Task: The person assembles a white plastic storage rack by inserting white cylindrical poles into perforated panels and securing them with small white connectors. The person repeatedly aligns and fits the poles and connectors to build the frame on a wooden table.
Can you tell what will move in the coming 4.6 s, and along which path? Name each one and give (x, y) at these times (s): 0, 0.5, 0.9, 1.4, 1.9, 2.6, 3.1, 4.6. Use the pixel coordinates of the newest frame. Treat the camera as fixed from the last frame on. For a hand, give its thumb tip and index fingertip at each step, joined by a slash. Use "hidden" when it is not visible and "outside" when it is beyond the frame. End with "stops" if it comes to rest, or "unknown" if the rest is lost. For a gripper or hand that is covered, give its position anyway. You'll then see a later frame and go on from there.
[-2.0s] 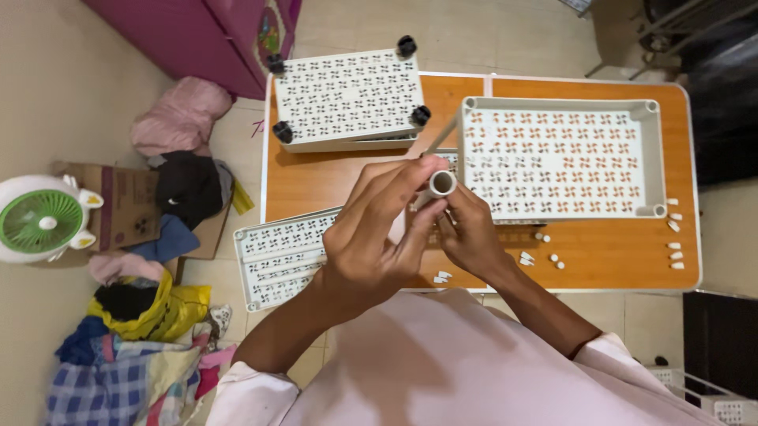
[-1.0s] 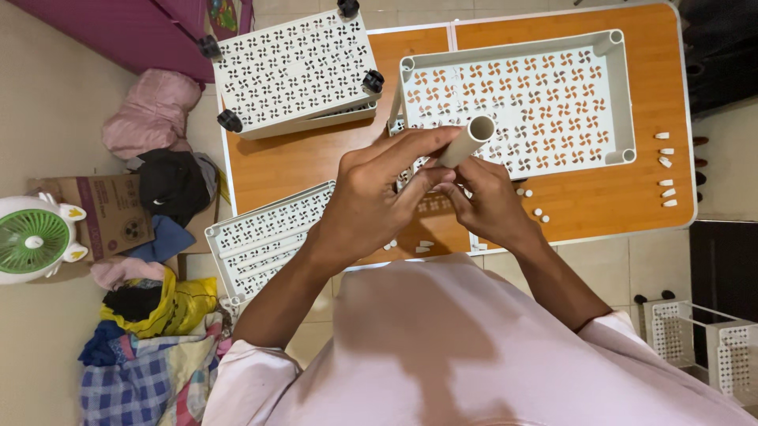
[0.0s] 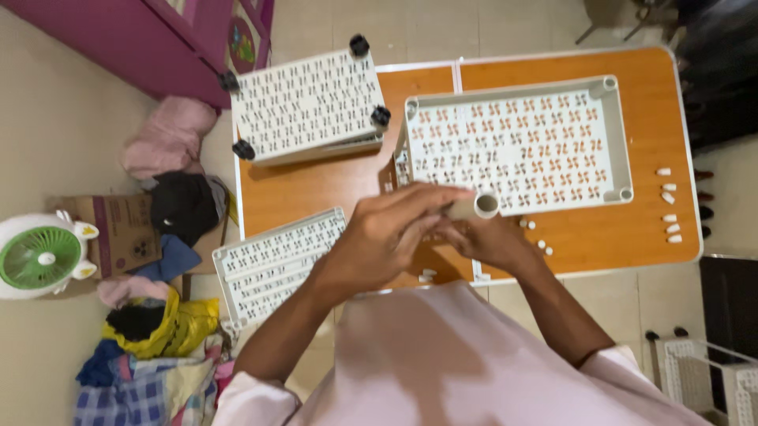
white plastic pole: (462, 208) (445, 211) (439, 222) (440, 227) (446, 225) (444, 226) (453, 227) (475, 225)
left hand: (442, 218)/(468, 191) (419, 241)/(428, 198) (423, 233)/(424, 208) (413, 228)/(423, 209) (428, 235)/(424, 209) (416, 230)/(421, 211) (430, 234)/(423, 213) (433, 241)/(430, 197)
right hand: (444, 230)/(438, 219) (431, 227)/(421, 212) (431, 232)/(418, 219) (422, 236)/(419, 222) (434, 238)/(417, 223) (424, 234)/(420, 219) (434, 228)/(421, 223) (432, 251)/(427, 205)

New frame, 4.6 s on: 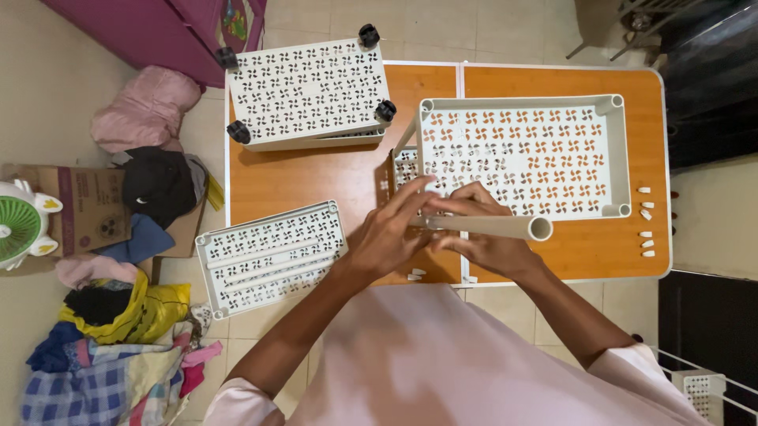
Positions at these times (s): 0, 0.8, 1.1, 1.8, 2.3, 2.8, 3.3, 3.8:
white plastic pole: (486, 226) (446, 253) stops
white plastic pole: (268, 252) (268, 252) (304, 241) (301, 237) (257, 162) (313, 86) (414, 162) (448, 149)
left hand: (434, 240)/(435, 195) (281, 264)/(234, 226) (266, 271)/(263, 249) (248, 267)/(252, 252) (211, 229)/(136, 231) (309, 183)/(258, 141) (364, 201)/(347, 169) (404, 166)/(400, 127)
right hand: (434, 250)/(433, 202) (319, 254)/(317, 214) (318, 260)/(302, 244) (319, 248)/(304, 242) (306, 215)/(297, 202) (317, 210)/(312, 163) (394, 269)/(402, 192) (424, 178)/(418, 108)

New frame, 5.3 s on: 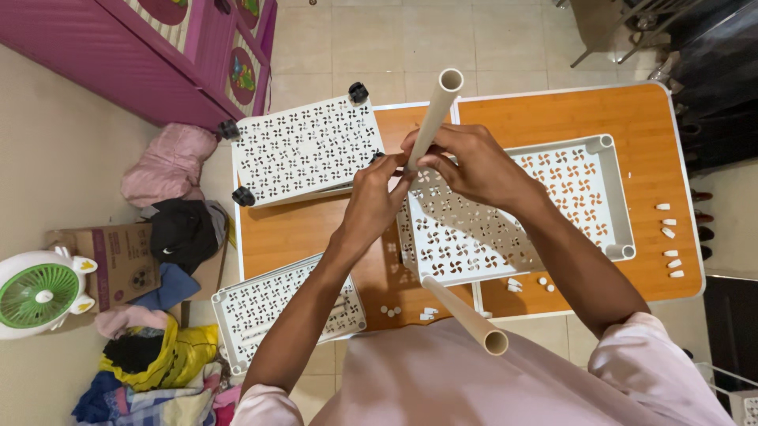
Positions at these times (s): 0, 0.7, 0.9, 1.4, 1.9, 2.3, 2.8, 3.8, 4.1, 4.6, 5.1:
white plastic pole: (431, 123) (430, 124) (431, 117) (431, 119) (432, 124) (430, 114) (408, 134) stops
white plastic pole: (270, 328) (270, 328) (270, 328) (270, 328) (270, 328) (270, 328) (270, 328) (270, 328) (270, 328) (297, 322) (290, 318)
left hand: (413, 176)/(409, 159) (412, 180)/(411, 159) (412, 179)/(411, 160) (415, 178)/(415, 154) (416, 180)/(416, 155) (417, 175)/(412, 147) (381, 197)/(335, 143) (277, 313)/(201, 261) (286, 293)/(271, 271) (294, 318)/(300, 306) (285, 318)/(291, 303)
right hand: (416, 162)/(405, 146) (414, 164)/(400, 149) (413, 161)/(404, 150) (414, 157)/(408, 143) (419, 152)/(407, 140) (410, 152)/(406, 133) (480, 143)/(508, 77) (337, 289)/(353, 219) (328, 288)/(321, 259) (347, 302)/(333, 296) (349, 297)/(328, 289)

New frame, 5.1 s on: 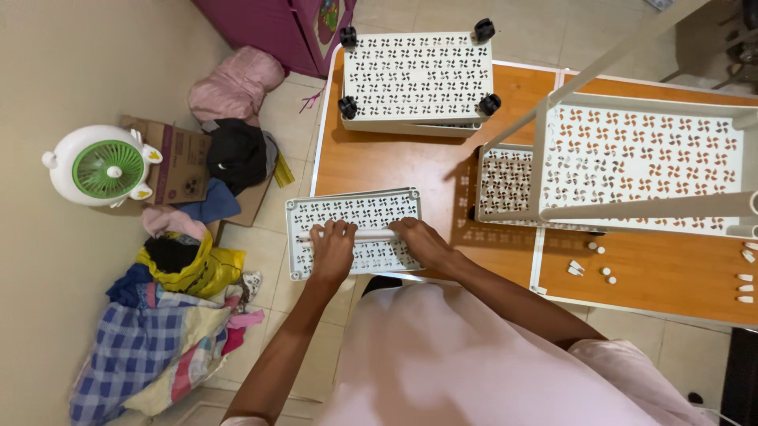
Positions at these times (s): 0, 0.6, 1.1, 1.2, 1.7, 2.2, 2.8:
white plastic pole: (365, 234) (383, 198) (519, 292) (530, 273) (721, 160) outside outside
left hand: (345, 241)/(354, 229) (425, 244)/(420, 197) (491, 303)/(577, 264) (493, 284)/(534, 250) outside outside (705, 241)/(709, 215)
right hand: (409, 239)/(390, 226) (491, 231)/(484, 201) (714, 231)/outside (752, 226)/outside outside outside (740, 230)/(750, 207)

